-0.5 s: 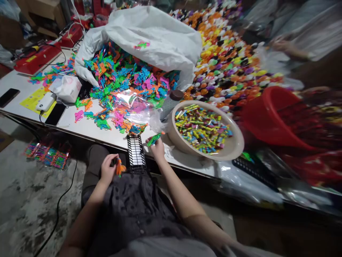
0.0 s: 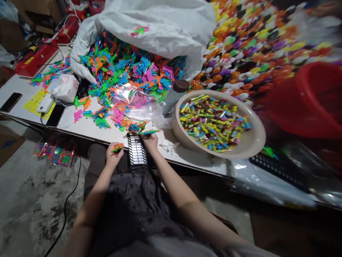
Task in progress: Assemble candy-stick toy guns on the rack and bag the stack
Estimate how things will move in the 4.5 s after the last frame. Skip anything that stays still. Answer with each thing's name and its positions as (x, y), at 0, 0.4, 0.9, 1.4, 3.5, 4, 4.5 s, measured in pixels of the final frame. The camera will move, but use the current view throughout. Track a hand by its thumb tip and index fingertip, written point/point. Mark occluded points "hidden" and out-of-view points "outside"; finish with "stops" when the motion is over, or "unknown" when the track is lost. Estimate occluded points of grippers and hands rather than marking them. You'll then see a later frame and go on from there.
black plastic grid rack: (137, 152) (137, 152) (135, 151) (135, 151) (134, 142) (134, 142) (131, 146)
orange and green toy guns: (118, 148) (128, 139) (130, 128) stops
green and blue toy guns: (150, 133) (145, 132) (142, 129) (141, 128) (137, 124) stops
left hand: (123, 149)/(121, 146) (129, 136)/(126, 135) (130, 132)/(127, 133) (131, 133)/(128, 134) unknown
right hand: (141, 135)/(145, 134) (141, 134)/(143, 134) (142, 132)/(145, 134) (141, 132)/(143, 133) (148, 165)/(145, 168) (122, 166)/(122, 169) (148, 125)/(145, 119)

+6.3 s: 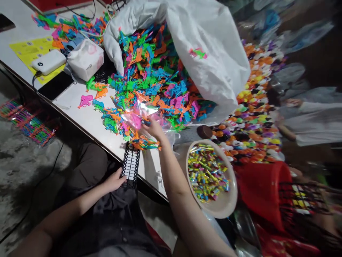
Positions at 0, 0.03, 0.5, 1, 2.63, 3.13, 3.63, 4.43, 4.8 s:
clear plastic bag: (145, 119) (146, 118) (180, 108) hidden (145, 161) (150, 127) (154, 106) (152, 112) (152, 112)
blue and orange toy guns: hidden hidden (192, 118) hidden (201, 190) (200, 181) (155, 192) (120, 174) (116, 166)
pink toy guns: (136, 121) (138, 120) (180, 110) hidden (175, 185) (180, 179) (141, 196) (135, 177) (153, 163)
left hand: (126, 177)/(128, 173) (126, 176)/(128, 172) (126, 172)/(127, 166) (117, 175)/(118, 169) unknown
right hand: (143, 124)/(144, 120) (145, 123)/(147, 118) (174, 122)/(186, 114) unknown

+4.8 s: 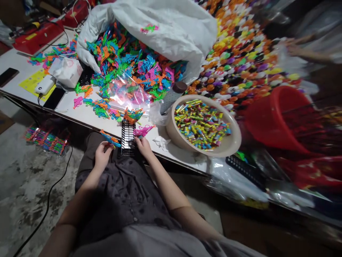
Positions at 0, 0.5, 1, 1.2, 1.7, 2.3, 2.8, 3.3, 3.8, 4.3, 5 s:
black plastic grid rack: (128, 137) (128, 137) (128, 137) (128, 137) (128, 137) (131, 141) (131, 139) (131, 143) (129, 143) (129, 145) (129, 142)
blue and orange toy guns: (110, 138) (123, 144) (127, 146) (119, 134) (124, 126) (127, 125) (125, 120) (125, 124) stops
pink toy guns: (143, 131) (156, 119) (153, 122) (152, 124) (142, 123) (137, 122) (138, 119) (136, 121) stops
left hand: (113, 146)/(110, 144) (127, 149)/(126, 148) (129, 152)/(128, 151) (123, 139)/(122, 139) (123, 126)/(120, 125) (125, 126)/(123, 125) (123, 126)/(121, 126) (124, 126)/(122, 125) stops
right hand: (135, 137)/(134, 138) (146, 124)/(141, 124) unknown

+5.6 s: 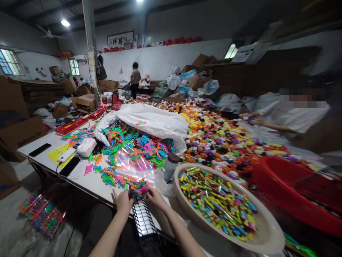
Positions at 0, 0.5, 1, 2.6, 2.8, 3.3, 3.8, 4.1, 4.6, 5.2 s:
black plastic grid rack: (143, 218) (139, 211) stops
orange and pink toy guns: hidden hidden hidden hidden (93, 169) (119, 215) (105, 230) (100, 226) (115, 220) (132, 231)
green and blue toy guns: hidden hidden hidden hidden (101, 167) (130, 229) (115, 235) (125, 213) (145, 209) (156, 196)
left hand: (132, 197)/(131, 196) (129, 193)/(128, 191) (122, 192)/(126, 181) (122, 159)/(122, 158) (100, 170)/(98, 165) (129, 234)/(138, 230) (119, 248)/(127, 233) (105, 233)/(109, 222) (105, 223)/(105, 222) (126, 236)/(130, 229)
right hand: (147, 194)/(145, 191) (155, 193)/(153, 189) (157, 197)/(155, 195) (155, 193)/(153, 192) (157, 192)/(155, 191) (134, 229)/(126, 231) (122, 253)/(121, 250) (130, 227)/(132, 229) (142, 218)/(141, 215) (147, 198)/(150, 198)

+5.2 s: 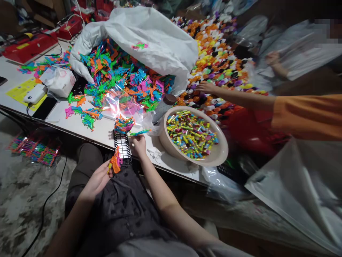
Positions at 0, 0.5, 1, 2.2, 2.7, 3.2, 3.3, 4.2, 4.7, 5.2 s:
black plastic grid rack: (122, 148) (122, 148) (122, 148) (131, 146) (125, 149) (126, 149) (127, 149) (130, 148) (132, 146) (127, 148)
orange and pink toy guns: (116, 161) (114, 150) (107, 133) (114, 127) (116, 133) (119, 134) (121, 134) (118, 128) (120, 129) (120, 136)
green and blue toy guns: (139, 133) (135, 131) (136, 132) (125, 128) (130, 133) (133, 133) (133, 132) (129, 129) (131, 130) (130, 135)
left hand: (111, 166)/(114, 160) (113, 160)/(111, 156) (113, 142)/(108, 138) (117, 131)/(115, 132) (116, 134)/(114, 136) (118, 137)/(116, 137) (119, 136)/(116, 136) (119, 132)/(115, 132) (120, 133)/(118, 133) (118, 139)/(117, 139)
right hand: (131, 136)/(134, 136) (130, 134)/(132, 134) (129, 134)/(132, 135) (126, 130)/(127, 128) (127, 135)/(129, 134) (128, 135)/(131, 135) (128, 135)/(131, 135) (128, 133)/(130, 132) (130, 134)/(131, 132) (127, 139)/(129, 137)

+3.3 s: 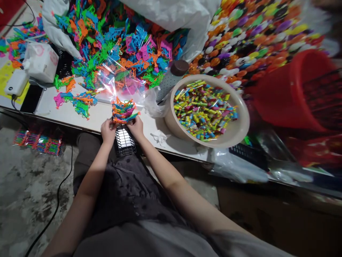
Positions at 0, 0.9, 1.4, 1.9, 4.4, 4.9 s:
orange and pink toy guns: (118, 121) (114, 115) (117, 116) (117, 123) (121, 120) (119, 118)

